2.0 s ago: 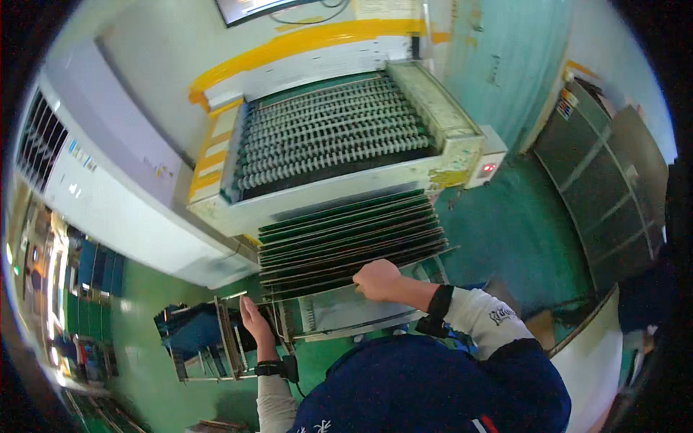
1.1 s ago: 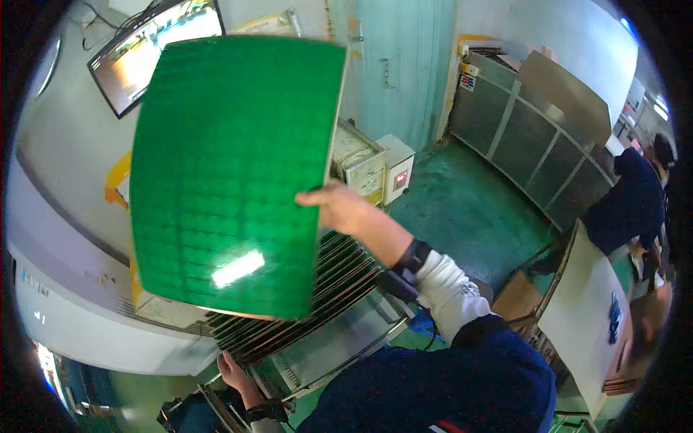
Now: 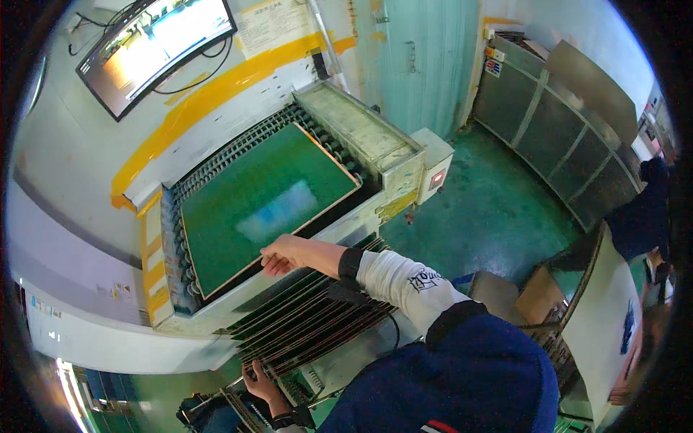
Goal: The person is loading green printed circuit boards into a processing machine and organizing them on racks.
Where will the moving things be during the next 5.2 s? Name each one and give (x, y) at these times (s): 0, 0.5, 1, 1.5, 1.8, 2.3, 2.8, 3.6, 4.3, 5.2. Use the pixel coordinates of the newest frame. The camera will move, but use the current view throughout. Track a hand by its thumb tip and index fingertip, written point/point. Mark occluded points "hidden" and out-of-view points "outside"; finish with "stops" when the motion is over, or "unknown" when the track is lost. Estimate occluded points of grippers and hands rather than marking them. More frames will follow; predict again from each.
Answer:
green circuit board: (263, 206) (258, 193) (254, 181) (241, 172) stops
green circuit board: hidden hidden hidden hidden hidden (343, 347) (343, 347) (343, 347) (327, 364) (327, 365)
left hand: (252, 363)/(245, 362) (257, 361)/(248, 363) (256, 362)/(247, 363) (249, 365)/(242, 364) (252, 360)/(242, 362) (252, 356)/(242, 360) (254, 356)/(247, 360) (258, 360)/(245, 362) (263, 366)/(250, 369) (299, 384)/(288, 384)
right hand: (261, 251)/(265, 264) (270, 238)/(264, 220) (261, 221)/(255, 205) (265, 285)/(258, 271) (314, 341)/(302, 329) (346, 361)/(332, 347) (361, 366)/(345, 354) (361, 367)/(345, 358) (355, 359)/(352, 350) (351, 349)/(348, 333)

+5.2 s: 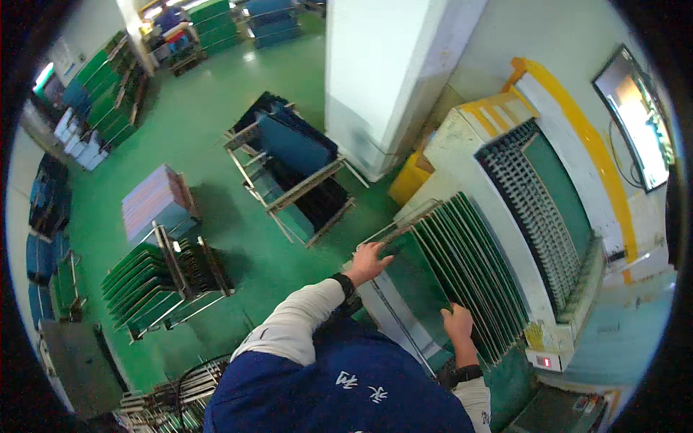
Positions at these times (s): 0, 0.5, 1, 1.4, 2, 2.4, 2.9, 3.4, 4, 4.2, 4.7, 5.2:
green circuit board: (417, 287) (483, 271) (555, 252) (530, 243) (533, 233) (533, 230) (537, 234) (542, 240) (560, 236) stops
left hand: (390, 257)/(383, 243) (373, 267)/(378, 257) (373, 266)/(375, 258) (370, 267)/(374, 259) (370, 268)/(373, 258) (367, 266)/(371, 258) (368, 267)/(372, 259) (379, 225)/(376, 214) (479, 292)/(491, 276) (482, 300)/(496, 282) (482, 309)/(496, 289) (485, 308)/(498, 287)
right hand: (444, 311)/(454, 306) (527, 332)/(533, 324) (561, 329)/(562, 318) (520, 289)/(518, 290) (518, 270)/(518, 270) (519, 265)/(518, 263) (523, 262)/(520, 260) (532, 294)/(523, 290) (508, 376)/(505, 373) (503, 378)/(500, 376) (506, 368)/(504, 368) (518, 364)/(513, 361)

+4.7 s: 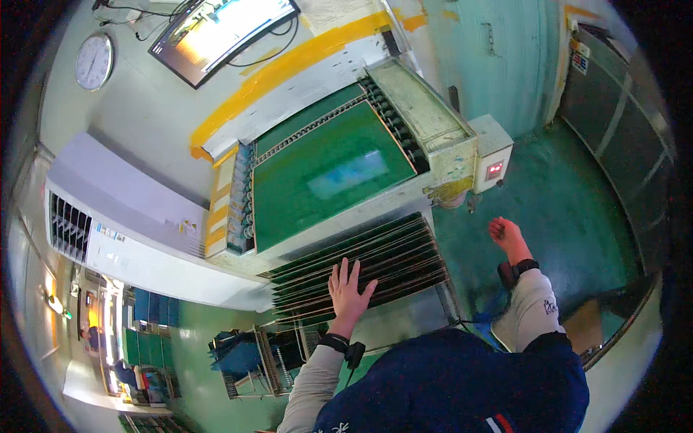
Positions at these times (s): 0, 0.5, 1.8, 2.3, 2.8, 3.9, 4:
right hand: (498, 217)/(496, 220) (501, 194)/(498, 199) (500, 184)/(500, 188) stops

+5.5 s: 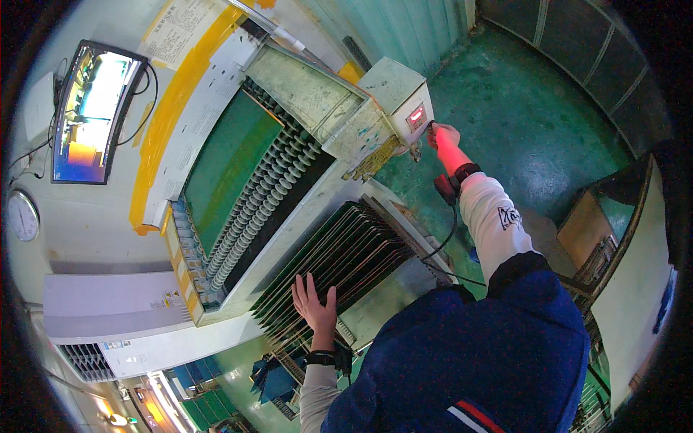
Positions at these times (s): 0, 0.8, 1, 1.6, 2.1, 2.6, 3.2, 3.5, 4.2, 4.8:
right hand: (433, 123)/(433, 124) (433, 122)/(433, 124) (432, 123)/(433, 124) (433, 123)/(433, 125) (432, 123)/(433, 125) (433, 123)/(432, 124) (422, 152)/(427, 156) (427, 211)/(430, 217) (480, 271)/(483, 272) (468, 284)/(469, 288)

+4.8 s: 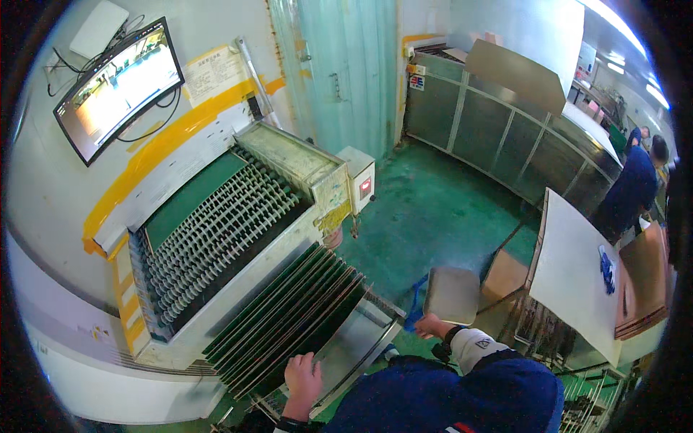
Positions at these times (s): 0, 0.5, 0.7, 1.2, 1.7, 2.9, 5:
green circuit board: (314, 336) (312, 337) (320, 329) (240, 273) (220, 250) (216, 227) (232, 190)
left hand: (319, 366)/(311, 357) (308, 362)/(302, 364) (288, 365)/(280, 367) (165, 353)/(157, 339) (201, 347)/(203, 339) (250, 270)/(262, 276) (313, 367)/(301, 352)
right hand: (415, 325)/(417, 328) (425, 338)/(429, 340) (417, 335)/(421, 337) (407, 325)/(408, 328) (404, 318)/(405, 320) (422, 311)/(423, 315) (414, 331)/(417, 331)

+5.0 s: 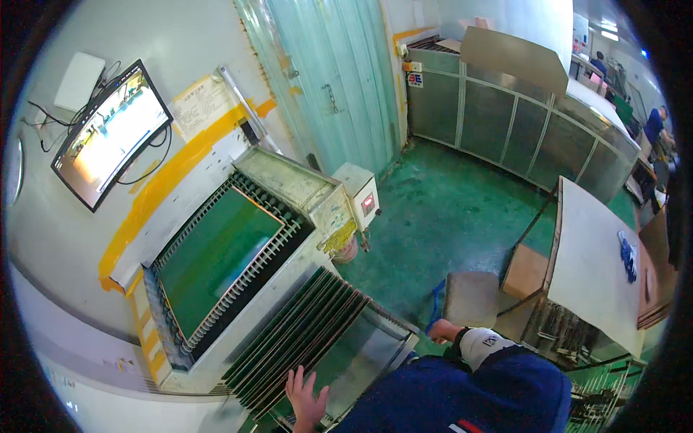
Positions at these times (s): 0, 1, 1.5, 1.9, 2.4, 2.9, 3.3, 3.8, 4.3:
left hand: (325, 388)/(313, 375) (329, 390)/(314, 373) (322, 383)/(315, 380) (322, 375)/(316, 375) stops
right hand: (432, 340)/(435, 340) (339, 341)/(335, 334) (345, 358)/(341, 352) (350, 349)/(350, 347) stops

